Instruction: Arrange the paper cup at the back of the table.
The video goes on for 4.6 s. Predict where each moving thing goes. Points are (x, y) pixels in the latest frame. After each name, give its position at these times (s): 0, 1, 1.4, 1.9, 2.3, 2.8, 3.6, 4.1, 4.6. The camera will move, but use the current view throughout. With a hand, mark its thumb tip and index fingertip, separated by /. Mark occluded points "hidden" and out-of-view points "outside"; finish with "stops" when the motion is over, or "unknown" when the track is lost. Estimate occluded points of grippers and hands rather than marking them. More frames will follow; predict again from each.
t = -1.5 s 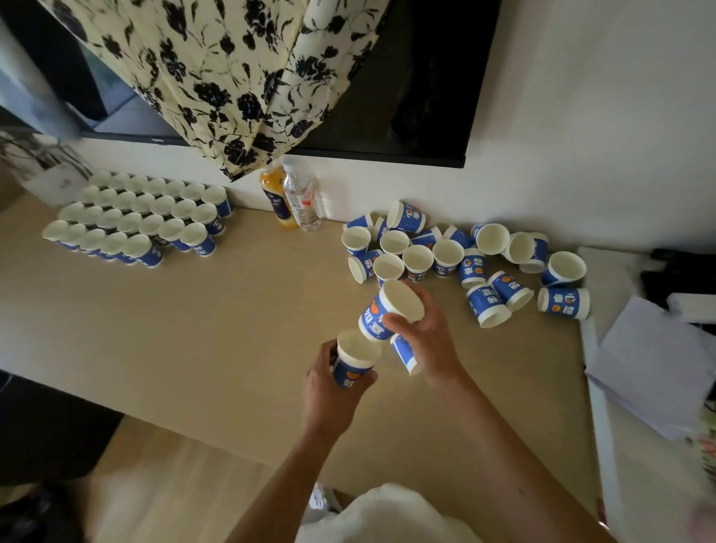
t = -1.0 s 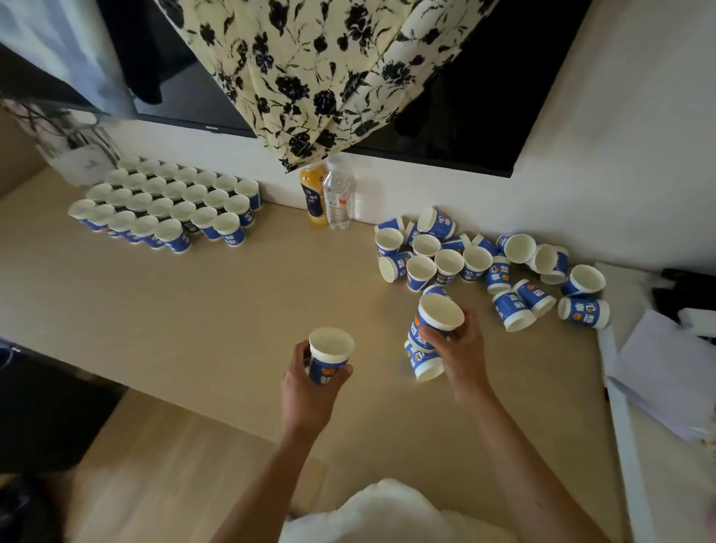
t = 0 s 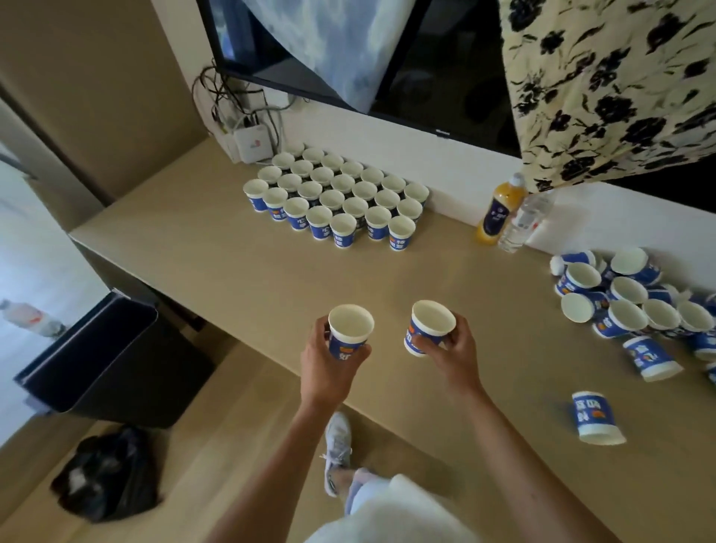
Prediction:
blue and white paper cup: (428, 327) (370, 245) (370, 240) stops
blue and white paper cup: (349, 330) (311, 239) (306, 235) (309, 233) (349, 236) (393, 253) stops
blue and white paper cup: (596, 418) (596, 418) (596, 418) (596, 418) (596, 418) (596, 418) (596, 418) (596, 418) (539, 411)
left hand: (368, 351)/(342, 323) (317, 255)/(309, 233) (312, 251)/(305, 230) (316, 249)/(308, 226) (349, 252)/(351, 232) (329, 257)/(322, 231) (316, 266)/(309, 240) (375, 281)/(374, 252) (405, 303)/(405, 272)
right hand: (410, 342)/(434, 316) (356, 250)/(377, 244) (357, 247)/(379, 237) (353, 272)/(382, 262) (332, 253)/(358, 236) (377, 264)/(399, 256) (384, 274)/(411, 260) (507, 368)/(558, 371) (511, 393)/(550, 398)

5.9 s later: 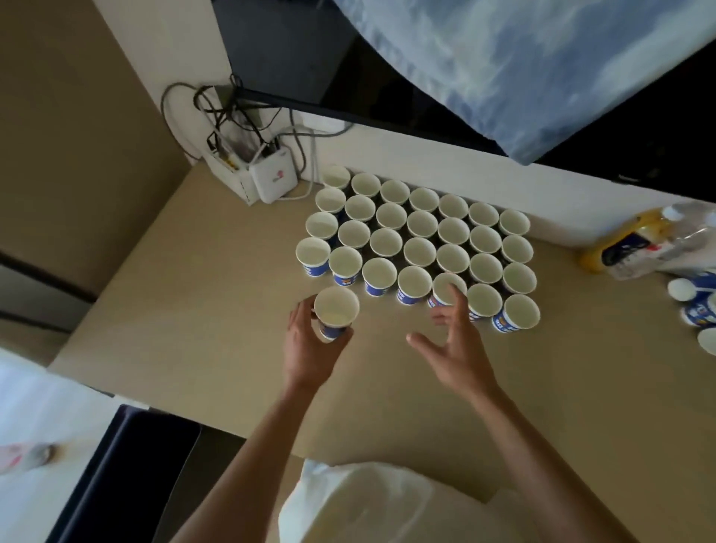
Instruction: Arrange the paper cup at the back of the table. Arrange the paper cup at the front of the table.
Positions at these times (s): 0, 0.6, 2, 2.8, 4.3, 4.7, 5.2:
blue and white paper cup: (335, 311) (306, 290) (305, 284) stops
left hand: (350, 329)/(326, 301) (316, 307)/(297, 284) (514, 386)/(490, 349) outside outside outside outside
right hand: (406, 336)/(445, 284) (399, 346)/(430, 303) (553, 415)/(592, 398) outside outside outside outside

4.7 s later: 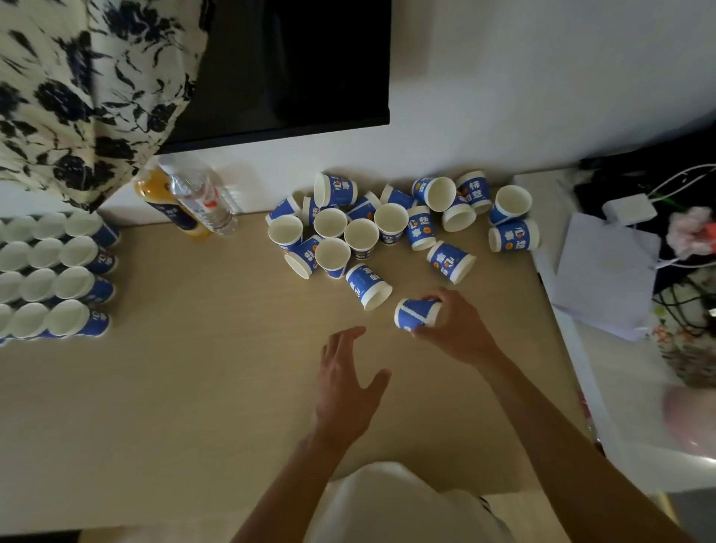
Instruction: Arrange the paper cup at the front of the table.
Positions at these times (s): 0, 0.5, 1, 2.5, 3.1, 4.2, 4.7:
blue and white paper cup: (417, 315) (403, 333) (369, 345) outside outside outside outside
blue and white paper cup: (451, 261) (451, 261) (450, 255) (22, 515) outside outside outside
left hand: (386, 372)/(365, 329) (423, 356)/(401, 317) (386, 366)/(360, 331) outside outside outside outside
right hand: (413, 331)/(423, 296) (409, 323)/(421, 275) (442, 279)/(473, 242) outside/(25, 484) outside outside outside

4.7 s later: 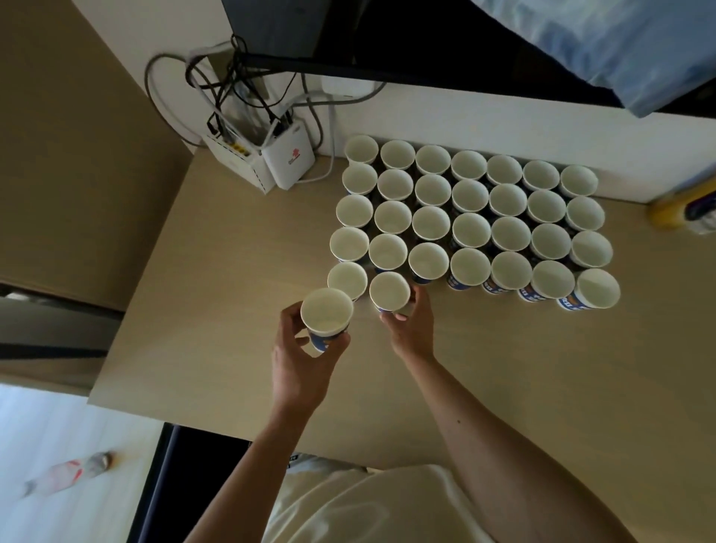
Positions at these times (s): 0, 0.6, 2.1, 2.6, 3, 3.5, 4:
blue and white paper cup: (327, 317) (375, 319) (428, 303) stops
left hand: (345, 336)/(314, 305) (393, 341)/(367, 305) (375, 362)/(357, 329) (476, 375)/(464, 343) (706, 450)/(683, 406) outside outside
right hand: (384, 312)/(404, 287) (403, 348)/(415, 312) (416, 325)/(437, 296) (529, 366)/(568, 350) outside outside outside

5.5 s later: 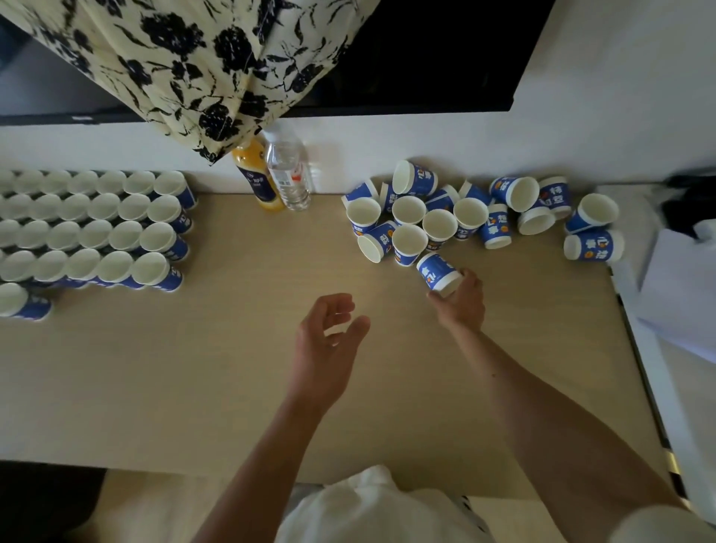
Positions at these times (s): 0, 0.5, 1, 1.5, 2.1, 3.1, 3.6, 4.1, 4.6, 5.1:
blue and white paper cup: (440, 274) (406, 291) (378, 294) (321, 308) (288, 332) outside outside outside outside outside
blue and white paper cup: (408, 244) (408, 244) (408, 244) (409, 244) (411, 263) (25, 447) (7, 366) (12, 328) (37, 306) (52, 301)
left hand: (361, 318)/(353, 303) (405, 334)/(383, 293) (401, 314)/(372, 276) (350, 326)/(311, 290) (320, 345)/(280, 313) outside outside outside outside outside
right hand: (429, 293)/(461, 274) (411, 302)/(426, 254) (405, 275)/(417, 241) (383, 257)/(409, 251) (389, 273)/(416, 263) (12, 475)/(59, 418) outside/(42, 350) (6, 351)/(43, 314) (33, 324)/(65, 299) (52, 320)/(76, 296)

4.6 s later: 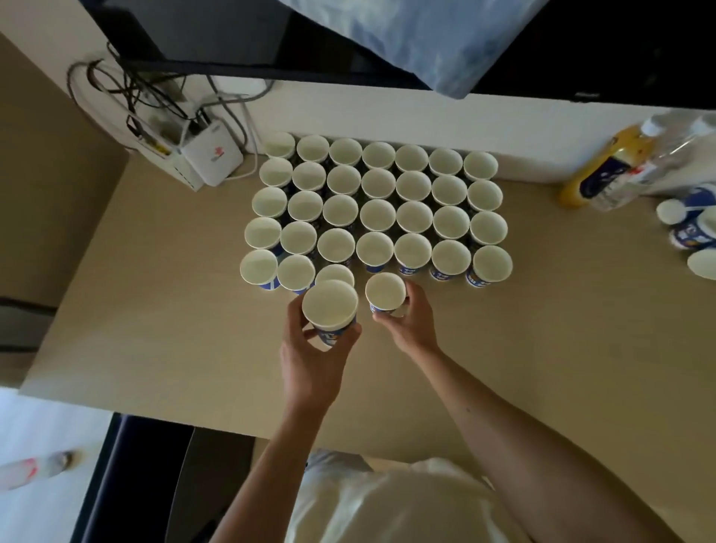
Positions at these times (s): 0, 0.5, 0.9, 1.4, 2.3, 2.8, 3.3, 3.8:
blue and white paper cup: (330, 310) (306, 303) (324, 301) (404, 309) (418, 294) (416, 290) stops
left hand: (357, 324)/(321, 292) (332, 318)/(301, 289) (349, 317)/(319, 284) (415, 337)/(397, 287) (365, 347)/(345, 310) (366, 345)/(347, 309) (470, 357)/(458, 315) outside
right hand: (373, 312)/(393, 287) (368, 307)/(387, 282) (385, 318)/(412, 286) (398, 348)/(410, 300) (401, 311)/(423, 288) (401, 312)/(425, 284) (515, 347)/(559, 331) outside

